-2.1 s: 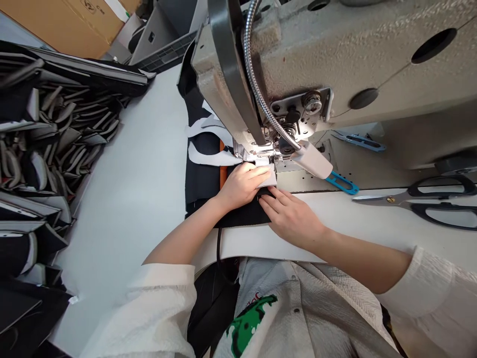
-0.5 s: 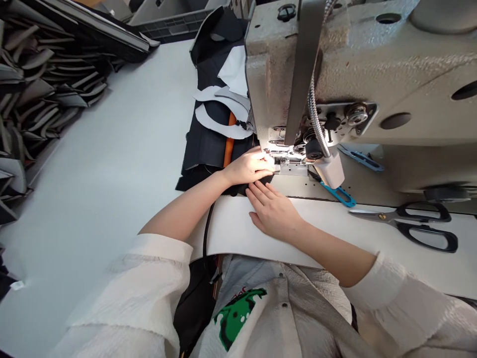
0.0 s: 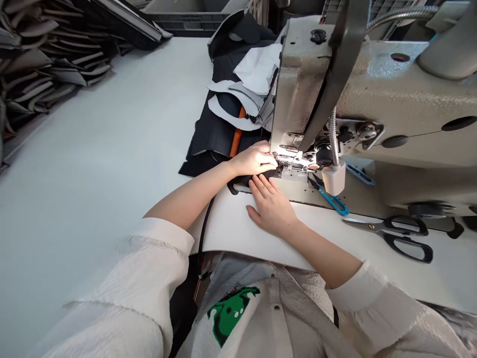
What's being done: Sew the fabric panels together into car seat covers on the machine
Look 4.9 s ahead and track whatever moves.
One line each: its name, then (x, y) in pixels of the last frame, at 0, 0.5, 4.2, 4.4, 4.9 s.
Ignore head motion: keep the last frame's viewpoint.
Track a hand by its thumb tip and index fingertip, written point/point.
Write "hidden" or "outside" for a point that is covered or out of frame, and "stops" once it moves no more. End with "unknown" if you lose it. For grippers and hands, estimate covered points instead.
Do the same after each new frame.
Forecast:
black seat cover with orange stripe and white lining: (235, 114) (227, 117) (137, 182) (119, 185) (157, 203)
left hand: (277, 166)/(276, 168) (271, 145)/(266, 154) (183, 174)/(179, 161) (198, 198)/(208, 185) (249, 192)/(259, 188)

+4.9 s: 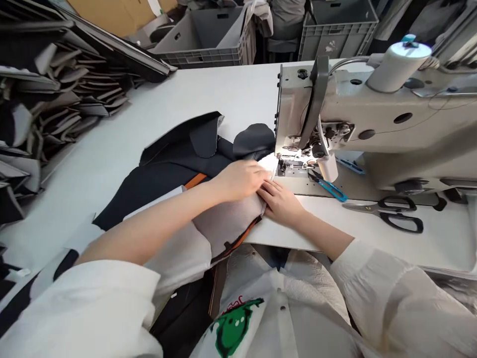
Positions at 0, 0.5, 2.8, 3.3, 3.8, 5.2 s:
black seat cover with orange stripe and white lining: (186, 204) (195, 199) (246, 193) (248, 200) (234, 197) (232, 185)
long white strip with purple lines: hidden hidden hidden (464, 320) hidden outside
black-handled scissors: (388, 212) (388, 212) (388, 212) (388, 212) (388, 212) (405, 202)
left hand: (261, 188)/(268, 185) (273, 175)/(279, 166) (282, 171)/(279, 163) (284, 174)/(281, 165) (279, 172)/(278, 165) (310, 281)/(314, 280)
right hand: (262, 206)/(254, 189) (277, 201)/(267, 193) unknown

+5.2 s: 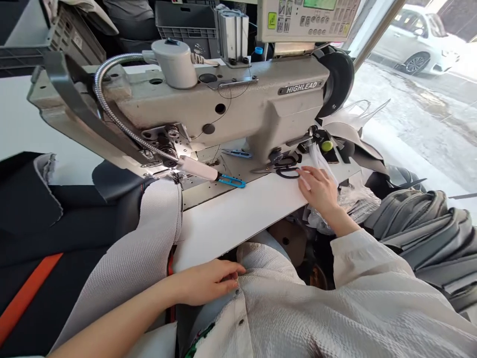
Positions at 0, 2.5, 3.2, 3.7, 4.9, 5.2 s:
black seat cover with orange stripe and white lining: (78, 254) outside outside (0, 324) outside outside
long white strip with purple lines: (320, 164) (236, 250) (215, 234) (210, 239) stops
left hand: (238, 284)/(248, 275) (189, 221)/(197, 208) (177, 224)/(179, 207) stops

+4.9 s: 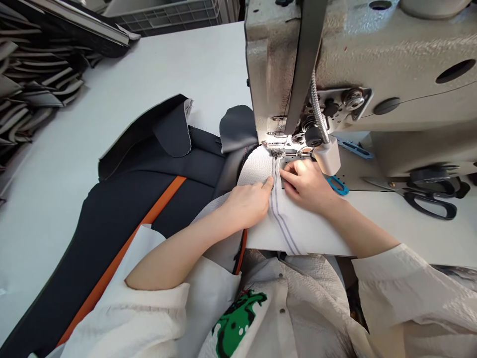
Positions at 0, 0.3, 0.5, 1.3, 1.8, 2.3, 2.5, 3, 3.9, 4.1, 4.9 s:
black seat cover with orange stripe and white lining: (162, 214) (161, 214) (162, 215) (166, 212) (168, 210) (171, 223) (179, 230) (189, 228) (190, 203) (191, 195) (195, 196)
long white strip with purple lines: (283, 224) (282, 224) (283, 223) (291, 218) (294, 221) (299, 228) (300, 230) (300, 230) (293, 219) (293, 216) (296, 224)
left hand: (264, 197)/(271, 179) (264, 195)/(271, 179) (264, 194)/(272, 179) (274, 204)/(273, 184) (274, 215)/(275, 201) (240, 234)/(260, 204) (260, 246)/(264, 208) (254, 224)/(270, 194) (271, 195)/(275, 171) (274, 189)/(279, 176) (273, 187)/(276, 178)
right hand: (288, 181)/(279, 173) (284, 183)/(273, 166) (283, 182)/(271, 166) (281, 170)/(276, 165) (282, 175)/(269, 169) (281, 184)/(269, 171) (282, 184)/(269, 170) (282, 187)/(269, 173) (284, 174)/(273, 164) (283, 170)/(278, 167) (277, 172)/(277, 176)

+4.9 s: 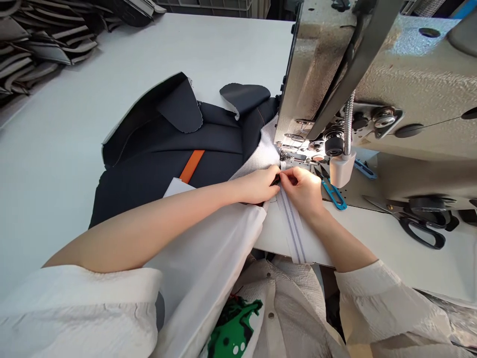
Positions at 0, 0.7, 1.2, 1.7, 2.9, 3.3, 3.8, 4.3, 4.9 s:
black seat cover with orange stripe and white lining: (198, 184) (196, 179) (196, 198) (83, 177) (160, 114) (199, 188) (179, 201) (183, 196) (184, 187)
long white strip with purple lines: (294, 229) (301, 234) (294, 222) (302, 207) (302, 207) (302, 207) (302, 207) (300, 226) (289, 221)
left hand: (277, 189)/(280, 181) (277, 171)/(272, 166) (228, 211)/(227, 189) (170, 48)/(130, 71) unknown
right hand: (283, 176)/(282, 179) (281, 175)/(280, 162) (297, 242)/(287, 234) (230, 166)/(224, 166) (248, 171)/(250, 185) (265, 193)/(265, 212) (286, 212)/(279, 208) (301, 184)/(290, 170) (284, 179)/(275, 168)

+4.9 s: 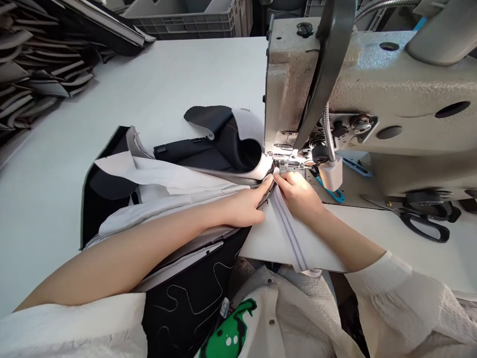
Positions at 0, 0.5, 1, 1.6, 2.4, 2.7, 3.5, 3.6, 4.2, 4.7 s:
black seat cover with orange stripe and white lining: (183, 204) (186, 205) (196, 208) (200, 210) (201, 212) (199, 210) (200, 202) (200, 202) (204, 206) (200, 223)
long white strip with purple lines: (289, 229) (288, 228) (290, 233) (293, 233) (290, 232) (290, 233) (287, 230) (288, 230) (289, 233) (291, 248)
left hand: (259, 214)/(269, 176) (264, 214)/(271, 178) (270, 212)/(280, 181) (275, 205)/(272, 169) (262, 198)/(276, 179) (268, 205)/(277, 185) (273, 199)/(273, 188) (274, 195)/(273, 189) (274, 180)/(267, 189) (269, 209)/(266, 185)
right hand: (282, 185)/(271, 175) (287, 181)/(279, 171) (285, 184)/(275, 169) (286, 182)/(276, 174) (294, 182)/(289, 180) (283, 184)/(277, 179) (284, 180)/(279, 176) (283, 182)/(276, 178) (294, 182)/(281, 178) (265, 240)/(259, 245)

